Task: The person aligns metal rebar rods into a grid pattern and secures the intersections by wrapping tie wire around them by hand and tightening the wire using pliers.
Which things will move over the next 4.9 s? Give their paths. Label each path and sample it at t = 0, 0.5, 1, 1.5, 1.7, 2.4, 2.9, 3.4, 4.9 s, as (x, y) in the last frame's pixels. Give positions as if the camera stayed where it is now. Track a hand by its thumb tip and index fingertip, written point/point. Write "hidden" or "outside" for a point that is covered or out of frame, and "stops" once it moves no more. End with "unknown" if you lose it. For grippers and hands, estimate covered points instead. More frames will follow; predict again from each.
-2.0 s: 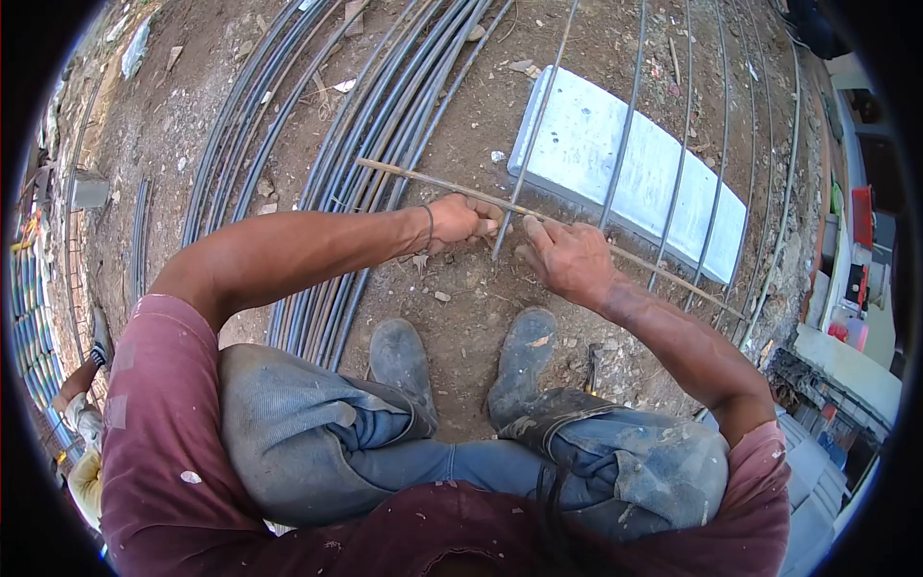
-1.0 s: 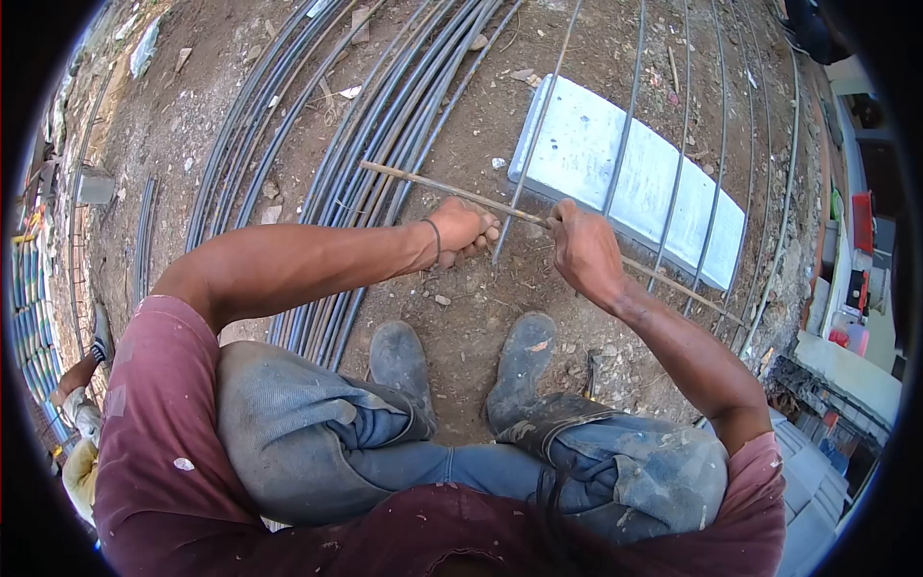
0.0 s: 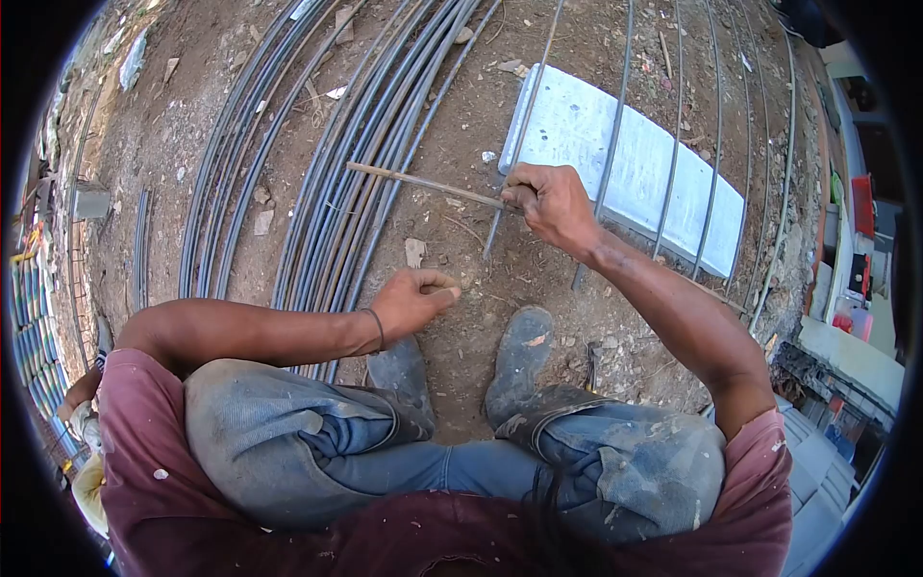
thin tie wire: (502, 206) (508, 209) (506, 215) (500, 196) (498, 189) (497, 185) (497, 182) (505, 207) hidden
left hand: (453, 271)/(448, 260) (489, 216)/(509, 213) (502, 214)/(509, 205) (493, 195)/(505, 206) (493, 195)/(505, 208) (501, 193)/(495, 201) (501, 191)/(496, 196) (500, 191)/(498, 203) (493, 192)/(499, 203)
right hand: (514, 188)/(516, 190) (525, 196)/(520, 193) (528, 226)/(518, 217) (524, 198)/(517, 192) (495, 174)/(501, 172) (486, 189)/(483, 187) (496, 161)/(495, 151) (528, 213)/(505, 219) (504, 214)/(510, 202)

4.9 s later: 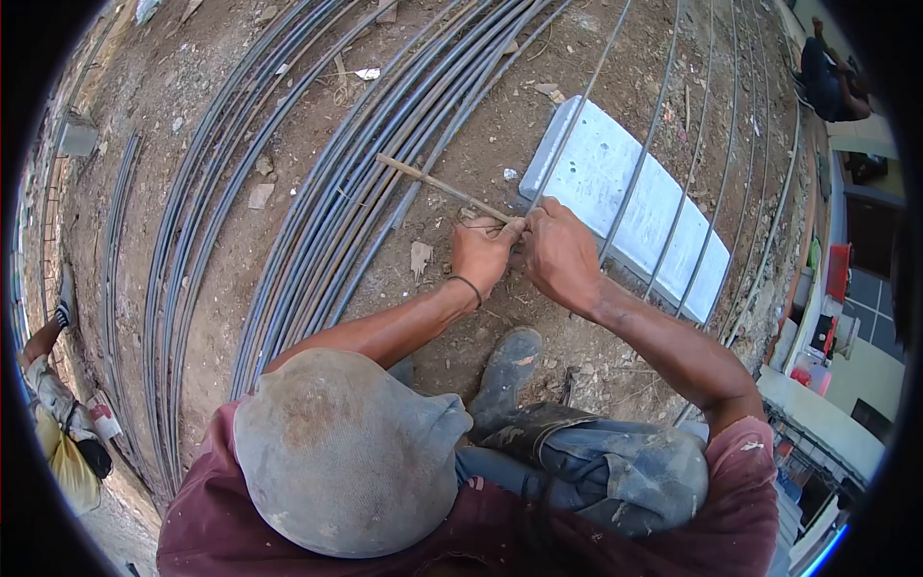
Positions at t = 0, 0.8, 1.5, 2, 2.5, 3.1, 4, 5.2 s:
pliers with red and yellow handles: (570, 388) (570, 388) (570, 388) (570, 388) (570, 388) (570, 391) (613, 243) (565, 219)
rusty brown rebar rod: (554, 247) (572, 257) (552, 243) (544, 233) (551, 242) (573, 256) (565, 266) (555, 247)
thin tie wire: hidden (550, 205) (546, 208) (521, 220) (525, 223) (525, 228) hidden (521, 228)
left hand: (522, 215)/(523, 226) (536, 214)/(526, 205) (559, 176)/(559, 170) (511, 210)/(526, 217) (512, 211)/(524, 219) (516, 222)/(529, 217) (556, 244)/(580, 243) (575, 237)/(595, 233)
right hand: (530, 240)/(538, 229) (549, 260)/(540, 231) (550, 235)/(543, 222) (528, 244)/(526, 229) (524, 210)/(530, 229) (556, 405)/(576, 393) (654, 270)/(633, 241) (587, 207)/(596, 200)

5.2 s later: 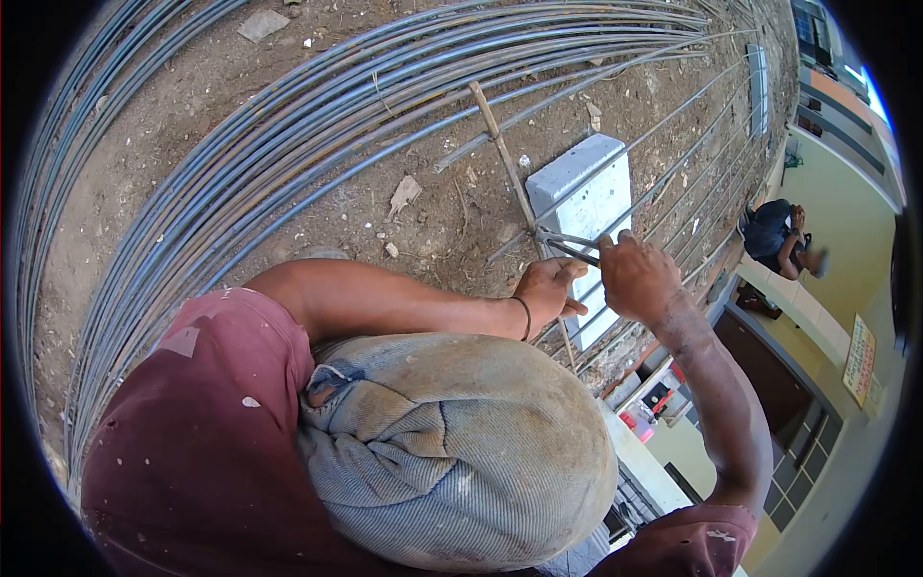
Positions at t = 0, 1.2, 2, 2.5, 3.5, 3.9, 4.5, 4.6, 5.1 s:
pliers with red and yellow handles: (580, 248) (569, 266) (577, 266) (581, 261) (583, 251) (575, 306) (538, 390) (532, 404) (494, 396)
left hand: (573, 263)/(585, 266) (543, 193)/(524, 223) (548, 193)/(528, 220) (546, 192)/(530, 221) (531, 187)/(517, 211) (488, 202)/(478, 208) (555, 338)/(560, 337) (558, 354)/(561, 355) (533, 337)/(532, 327)
right hand: (615, 258)/(617, 253) (576, 283)/(598, 293) (600, 273)/(616, 290) (611, 285)/(628, 259) (616, 270)/(618, 251) (587, 317)/(585, 335) (547, 424)/(537, 422) (541, 435)/(532, 431) (499, 411)/(505, 390)

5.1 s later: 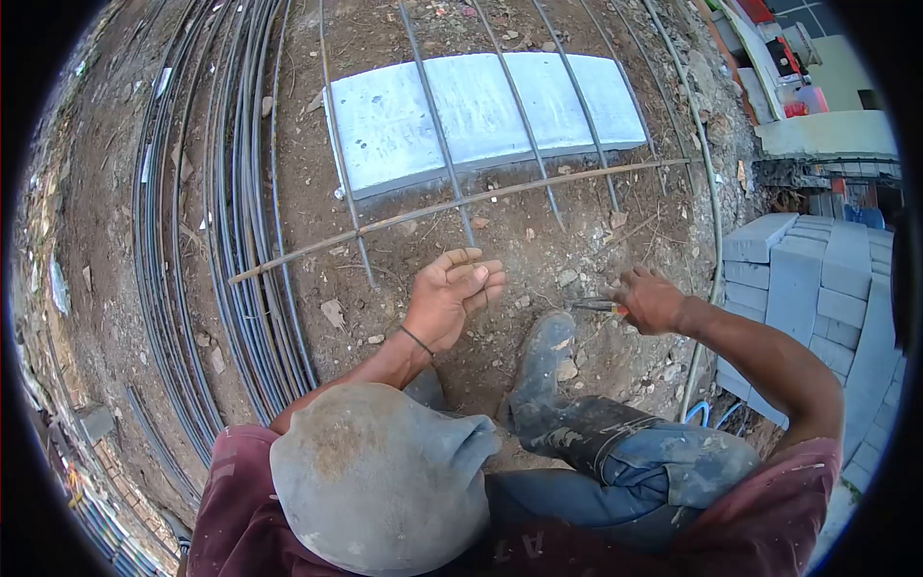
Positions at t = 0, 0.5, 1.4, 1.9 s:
pliers with red and yellow handles: (603, 304) (624, 290) stops
left hand: (482, 264)/(480, 253) (423, 118)/(422, 113) (464, 240)/(428, 258) (437, 213)/(448, 210)
right hand: (620, 313)/(605, 287) (429, 166)/(425, 180) (490, 218)/(496, 221) (485, 208)/(486, 210)

